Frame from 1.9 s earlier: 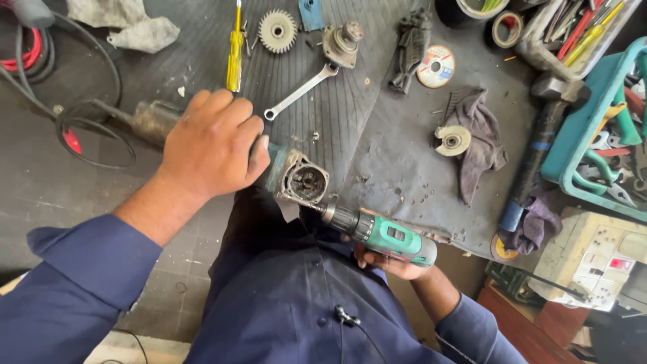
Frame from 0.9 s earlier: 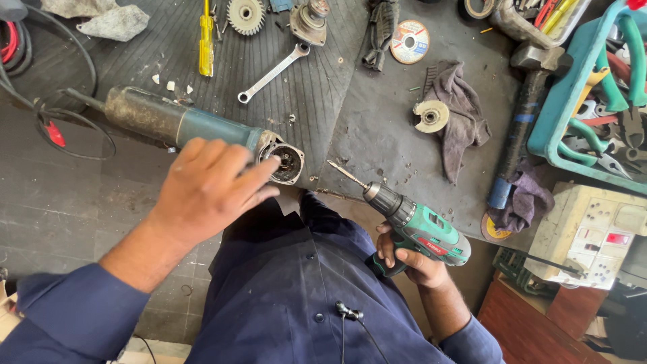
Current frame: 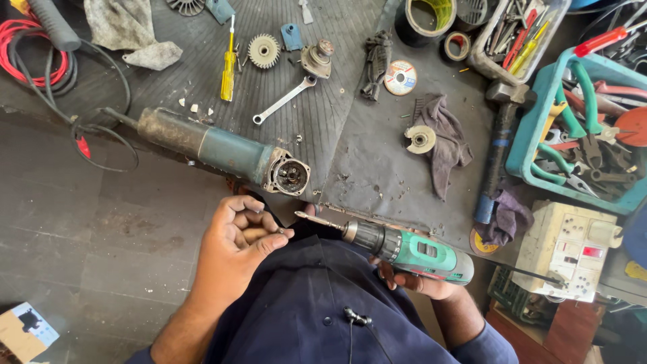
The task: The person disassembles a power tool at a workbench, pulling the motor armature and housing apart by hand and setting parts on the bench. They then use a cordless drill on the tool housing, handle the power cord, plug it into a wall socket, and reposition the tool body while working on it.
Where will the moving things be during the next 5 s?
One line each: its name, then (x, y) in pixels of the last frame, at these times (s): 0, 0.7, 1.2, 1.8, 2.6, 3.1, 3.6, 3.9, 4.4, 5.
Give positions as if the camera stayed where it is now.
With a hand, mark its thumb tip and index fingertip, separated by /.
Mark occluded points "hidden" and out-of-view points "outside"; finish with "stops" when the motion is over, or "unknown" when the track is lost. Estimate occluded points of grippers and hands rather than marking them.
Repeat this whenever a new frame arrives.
blue-grey angle grinder: (224, 150) (224, 150) (224, 150) (211, 143) (223, 153) (221, 151) (226, 154) (226, 154) (226, 154) (244, 136)
green cordless drill: (420, 254) (409, 260) (403, 239) (390, 213) (385, 201) (381, 198) (394, 203) (426, 213) (393, 224) (402, 244)
small dark screw: (283, 232) (289, 228) (288, 207) (291, 158) (285, 163) hidden hidden hidden hidden hidden
left hand: (280, 238)/(260, 209) (277, 233)/(252, 202) (280, 208)/(269, 184) (261, 150)/(277, 116) (247, 128)/(254, 114) (244, 131)/(253, 114) (246, 116)/(243, 77) (135, 35)/(123, 30) (122, 51)/(120, 17) (223, 157)/(250, 107)
right hand: (397, 285)/(375, 249) (395, 292)/(374, 237) (386, 268)/(368, 243) (374, 240)/(356, 218) (368, 222)/(363, 228) (371, 221)/(362, 219) (381, 228)/(354, 211) (413, 237)/(400, 211) (372, 247)/(363, 221) (375, 267)/(372, 238)

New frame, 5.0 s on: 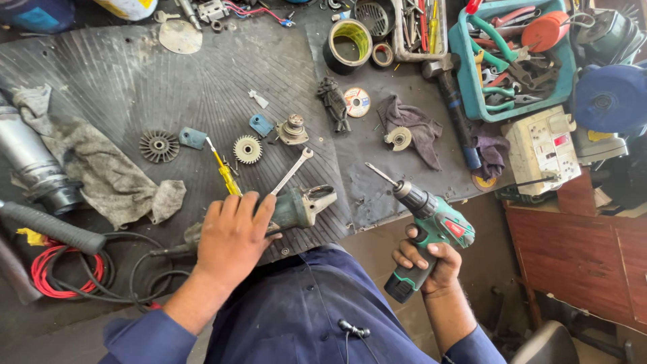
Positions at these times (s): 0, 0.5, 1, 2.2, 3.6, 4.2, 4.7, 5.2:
blue-grey angle grinder: (275, 215) (268, 231) (270, 230) (270, 230) (270, 230) (270, 230) (276, 241) (277, 239)
green cordless drill: (441, 219) (435, 217) (432, 228) (446, 209) (435, 229) (416, 242) stops
small dark screw: hidden hidden hidden (300, 252) (341, 261) (324, 247) (316, 243) (317, 249)
left hand: (274, 243)/(274, 194) (265, 227)/(259, 215) (234, 178)/(229, 177) (301, 257)/(294, 260) (338, 265)/(338, 261) (320, 251)/(325, 249) (302, 225)/(301, 221) (297, 224)/(299, 222)
right hand: (435, 248)/(416, 228) (430, 242)/(411, 224) (426, 255)/(406, 236) (452, 241)/(424, 236) (435, 257)/(417, 252) (410, 259)/(385, 230) stops

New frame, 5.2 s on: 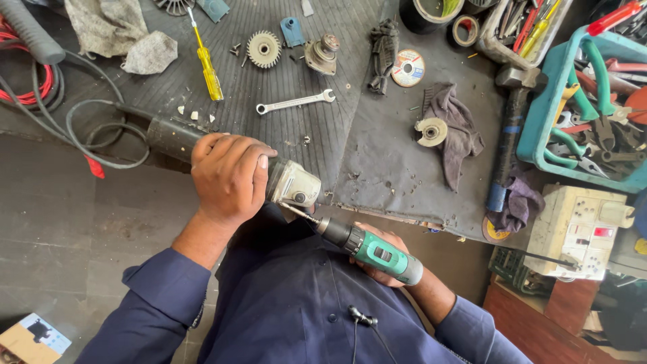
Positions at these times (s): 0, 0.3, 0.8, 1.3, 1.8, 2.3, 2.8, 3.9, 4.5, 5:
blue-grey angle grinder: (235, 159) (233, 158) (233, 160) (245, 173) (245, 173) (245, 173) (245, 173) (242, 166) (238, 163) (236, 160)
green cordless drill: (379, 254) (378, 254) (376, 250) (406, 267) (424, 272) (437, 272) (428, 271) (405, 221) stops
small dark screw: hidden hidden hidden hidden hidden (322, 210) (318, 213) (305, 173) stops
left hand: (264, 154)/(268, 155) (264, 152)/(268, 152) (267, 159)/(271, 153) (253, 58)/(242, 50) (250, 58)/(242, 53) (312, 217)/(316, 205) (311, 215)/(317, 210) (297, 156)/(300, 168) (297, 161)/(299, 170) (299, 163)/(298, 170)
right hand: (364, 265)/(354, 223) (363, 264)/(352, 224) (356, 257)/(355, 215) (384, 274)/(387, 232) (393, 275)/(400, 232) (402, 282)/(407, 228) (400, 282)/(401, 229) (380, 242)/(370, 210) (380, 244)/(378, 194) (380, 244)/(377, 195)

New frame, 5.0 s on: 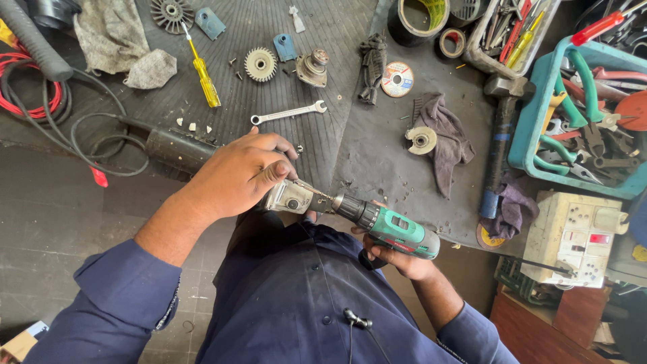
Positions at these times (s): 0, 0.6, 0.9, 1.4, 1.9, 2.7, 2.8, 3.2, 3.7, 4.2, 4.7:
blue-grey angle grinder: (228, 169) (227, 168) (229, 168) (225, 168) (224, 167) (227, 133) (222, 132) (212, 139) (211, 133) (200, 129) (183, 131)
green cordless drill: (396, 230) (389, 232) (390, 230) (390, 234) (391, 237) (390, 174) stops
yellow screwdriver: (203, 75) (203, 75) (203, 75) (203, 75) (203, 75) (203, 75) (203, 75) (203, 75) (188, 71) (131, 147) (158, 139)
left hand: (288, 170)/(290, 178) (284, 171)/(278, 159) (255, 161)/(257, 164) (252, 163)/(257, 162) (259, 160)/(258, 160) (176, 148)/(194, 104) (175, 149)/(188, 106) (180, 161)/(180, 120) (178, 80)/(177, 62) (144, 156)/(144, 140) (139, 157)/(146, 137)
right hand: (374, 251)/(371, 202) (368, 252)/(364, 204) (367, 250)/(362, 204) (364, 253)/(358, 221) (366, 257)/(365, 207) (386, 202)/(374, 144) (311, 181)/(317, 134) (234, 174)/(233, 118) (223, 162)/(222, 132) (210, 155)/(209, 136) (199, 149)/(197, 136)

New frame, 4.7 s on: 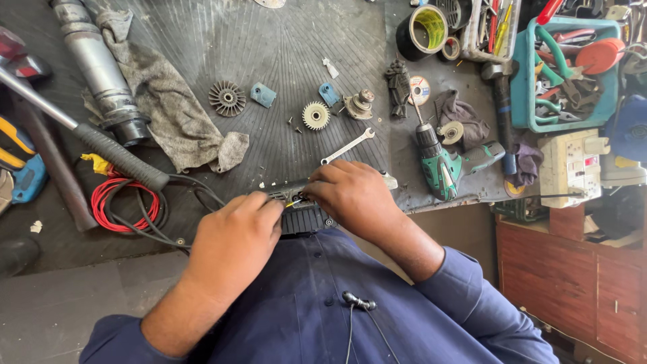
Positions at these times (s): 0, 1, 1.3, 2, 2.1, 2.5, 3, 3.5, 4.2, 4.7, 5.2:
blue-grey angle grinder: (306, 193) (305, 192) (305, 191) (309, 195) (309, 195) (317, 190) (326, 189) (328, 196) (332, 186) (328, 186) (323, 184)
yellow screwdriver: (283, 206) (278, 201) (278, 202) (275, 204) (279, 204) (276, 203) (269, 205) (245, 209) (289, 213) (288, 207) (289, 204)
left hand: (277, 227)/(278, 209) (276, 214)/(279, 198) (274, 212)/(279, 197) (271, 215)/(281, 200) (273, 217)/(281, 200) (275, 216)/(280, 199) (271, 215)/(275, 202) (269, 218)/(242, 204) (291, 221)/(283, 214) (292, 219)/(282, 210) (295, 209)/(281, 205)
right hand: (315, 202)/(308, 192) (311, 201)/(313, 193) (310, 205)/(313, 198) (313, 195)/(318, 194) (314, 198)/(317, 198) (328, 228)/(320, 194) (354, 210)/(363, 163) (376, 203)/(382, 172) (349, 214)/(357, 198) (318, 207)/(311, 194) (320, 196)/(320, 189)

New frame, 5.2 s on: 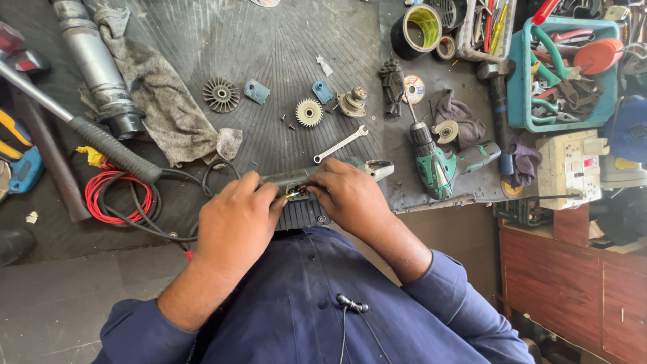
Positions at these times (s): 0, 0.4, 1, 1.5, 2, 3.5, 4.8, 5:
blue-grey angle grinder: (313, 180) (314, 179) (311, 181) (312, 181) (320, 183) (337, 192) (316, 222) (305, 249)
yellow screwdriver: (280, 199) (275, 201) (279, 200) (279, 199) (183, 194) (290, 126) stops
red and black coiled power cord: (121, 197) (121, 197) (121, 197) (121, 197) (121, 197) outside outside outside
left hand: (283, 203)/(270, 199) (278, 208)/(267, 197) (274, 211)/(273, 198) (274, 210)/(272, 199) (194, 190)/(186, 187) outside outside outside
right hand: (310, 191)/(310, 184) (310, 193)/(309, 185) (308, 199)/(310, 194) (318, 206)/(316, 180) (329, 206)/(327, 172) (343, 202)/(324, 171) (326, 238)/(325, 190) (290, 326)/(294, 281)

